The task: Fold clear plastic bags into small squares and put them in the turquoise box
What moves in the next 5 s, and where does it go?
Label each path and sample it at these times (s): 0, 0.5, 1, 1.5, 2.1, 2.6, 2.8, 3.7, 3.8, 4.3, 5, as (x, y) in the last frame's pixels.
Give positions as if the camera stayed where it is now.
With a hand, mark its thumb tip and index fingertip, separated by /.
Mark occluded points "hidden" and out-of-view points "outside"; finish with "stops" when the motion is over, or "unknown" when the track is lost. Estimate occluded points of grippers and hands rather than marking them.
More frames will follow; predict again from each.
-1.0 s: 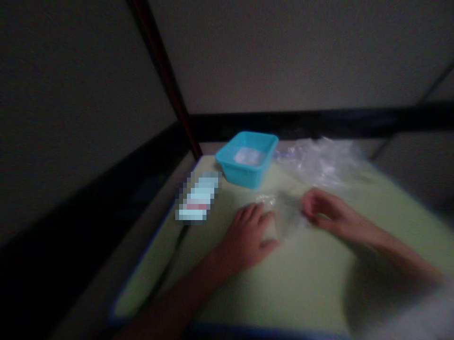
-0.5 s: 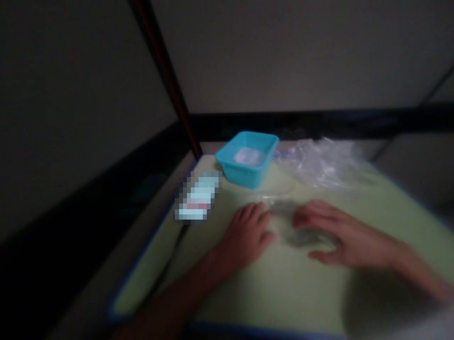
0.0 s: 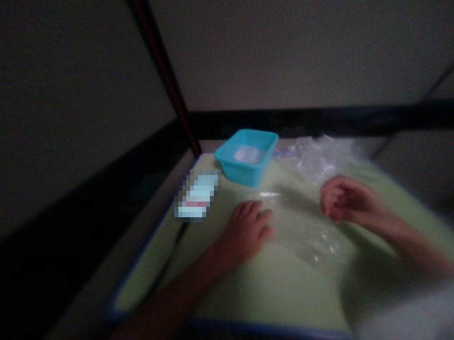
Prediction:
clear plastic bag: (297, 231) (294, 247) (295, 245) (289, 255) (290, 254) (291, 253) (293, 252) (286, 247) (287, 248) (288, 244) (291, 184)
left hand: (271, 230)/(272, 215) (283, 241)/(277, 209) (273, 243)/(272, 212) (262, 258)/(259, 223) unknown
right hand: (328, 214)/(324, 198) (279, 239)/(274, 207) (307, 206)/(300, 193) (303, 229)/(303, 218) (324, 214)/(318, 198) (321, 227)/(307, 205) (331, 210)/(321, 195) (298, 210)/(294, 204) (299, 208)/(301, 206) (312, 205)/(318, 209) (356, 192)/(352, 194)

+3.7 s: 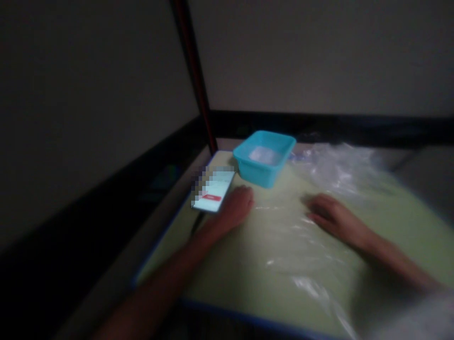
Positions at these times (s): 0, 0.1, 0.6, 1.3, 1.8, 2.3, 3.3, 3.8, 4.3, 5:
clear plastic bag: (294, 250) (295, 251) (296, 247) (309, 187) (291, 233) (283, 236) (291, 232) (290, 233) (292, 239) (292, 235)
left hand: (248, 200)/(251, 204) (248, 199)/(250, 206) (251, 205)/(250, 204) (262, 182)/(251, 173) (252, 255)/(254, 240) (242, 251)/(246, 232) (288, 313)/(298, 258) (282, 322)/(295, 264) (283, 235)/(282, 211) (278, 226)/(277, 204)
right hand: (309, 214)/(305, 209) (310, 213)/(311, 212) (324, 211)/(330, 216) (377, 202)/(372, 203) (359, 270)/(341, 237) (302, 316)/(284, 259) (311, 268)/(300, 230) (310, 292)/(299, 235) (281, 212)/(276, 192) (297, 186)/(299, 174)

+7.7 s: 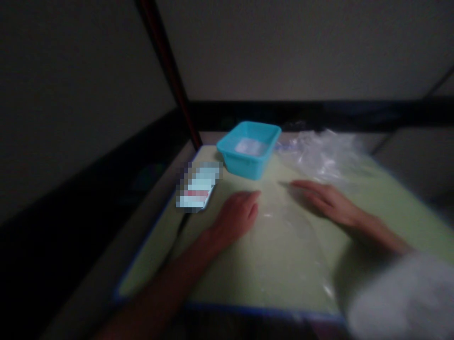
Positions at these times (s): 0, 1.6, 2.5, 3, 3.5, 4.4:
clear plastic bag: (285, 244) (289, 241) (289, 242) (287, 223) (284, 232) (282, 230)
left hand: (254, 205)/(261, 196) (259, 216)/(264, 221) (259, 222)/(263, 224) (262, 310)/(280, 239) (272, 269)/(291, 257) (291, 274)/(315, 272)
right hand: (304, 196)/(290, 184) (349, 320)/(340, 311) (354, 296)/(351, 310) (335, 246)/(339, 247) (324, 266)/(305, 242) (322, 256)/(306, 260)

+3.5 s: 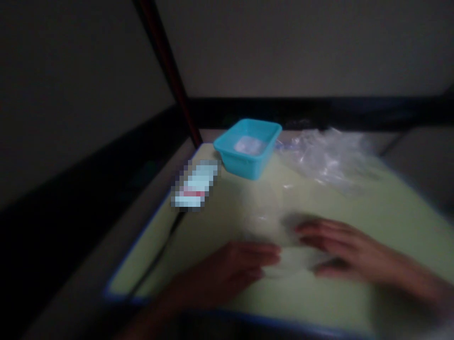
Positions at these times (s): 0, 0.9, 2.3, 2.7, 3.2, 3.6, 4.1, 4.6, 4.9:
clear plastic bag: (280, 236) (277, 234) (277, 228) (277, 226) (275, 225) (277, 230) (275, 228) stops
left hand: (264, 275)/(285, 263) (281, 283)/(308, 283) (256, 241)/(252, 242) (251, 263)/(247, 234) (250, 265)/(245, 227) (250, 265)/(244, 223) (250, 243)/(238, 207) (247, 241)/(238, 205) (254, 246)/(256, 219)
right hand: (321, 274)/(302, 248) (319, 264)/(302, 266) (299, 218)/(304, 238) (300, 220)/(307, 238) (298, 224)/(300, 235) (302, 221)/(300, 203) (298, 222)/(299, 204) (299, 222)/(299, 200) (300, 235)/(286, 214)

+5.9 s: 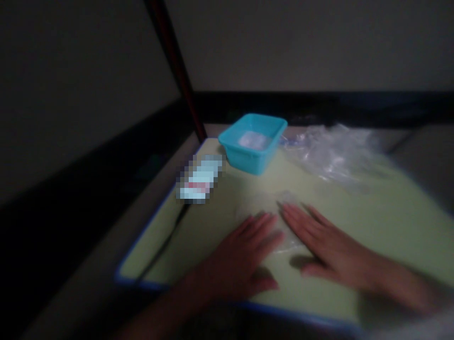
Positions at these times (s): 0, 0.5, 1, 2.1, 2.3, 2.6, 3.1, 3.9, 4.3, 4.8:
clear plastic bag: (277, 221) (278, 221) (277, 219) (288, 242) (282, 231) (284, 231) (284, 226) (289, 230) (280, 228) (279, 224)
left hand: (278, 291)/(284, 238) (266, 281)/(275, 238) (264, 272)/(270, 240) (264, 202)/(255, 212) (266, 210)/(257, 210) (262, 217)/(263, 190) (272, 205)/(278, 193) (290, 246)/(285, 199) (257, 210)/(264, 212) (260, 211)/(264, 216)
right hand: (299, 273)/(287, 217) (315, 253)/(298, 234) (321, 241)/(312, 242) (316, 210)/(328, 226) (307, 212)/(318, 226) (312, 225)/(324, 237) (310, 223)/(299, 199) (318, 269)/(294, 201) (318, 260)/(324, 263) (327, 256)/(313, 257)

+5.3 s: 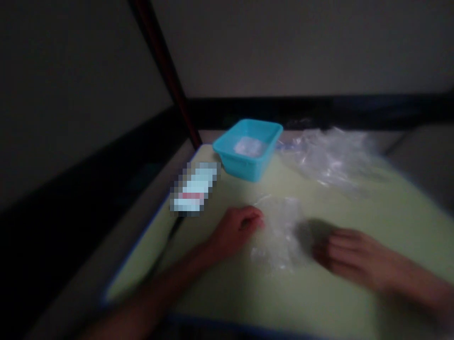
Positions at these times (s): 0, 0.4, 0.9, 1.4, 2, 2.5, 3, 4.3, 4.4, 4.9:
clear plastic bag: (278, 233) (281, 234) (281, 235) (282, 237) (281, 237) (281, 237) (280, 229) (282, 210) (283, 210) (285, 217)
left hand: (260, 221)/(264, 227) (258, 220)/(264, 225) (259, 219)/(263, 224) (257, 219)/(263, 224) (257, 218)/(262, 224) (255, 212)/(257, 214) (255, 212)/(257, 215) (248, 206)/(252, 201) (249, 207)/(252, 198) (256, 220)/(256, 208)
right hand: (330, 270)/(319, 269) (334, 290)/(313, 280) (333, 292)/(330, 292) (317, 260)/(321, 263) (329, 283)/(320, 264) (330, 277)/(325, 284) (346, 283)/(325, 280) (308, 215)/(314, 218) (308, 213)/(312, 209) (309, 215)/(312, 204)

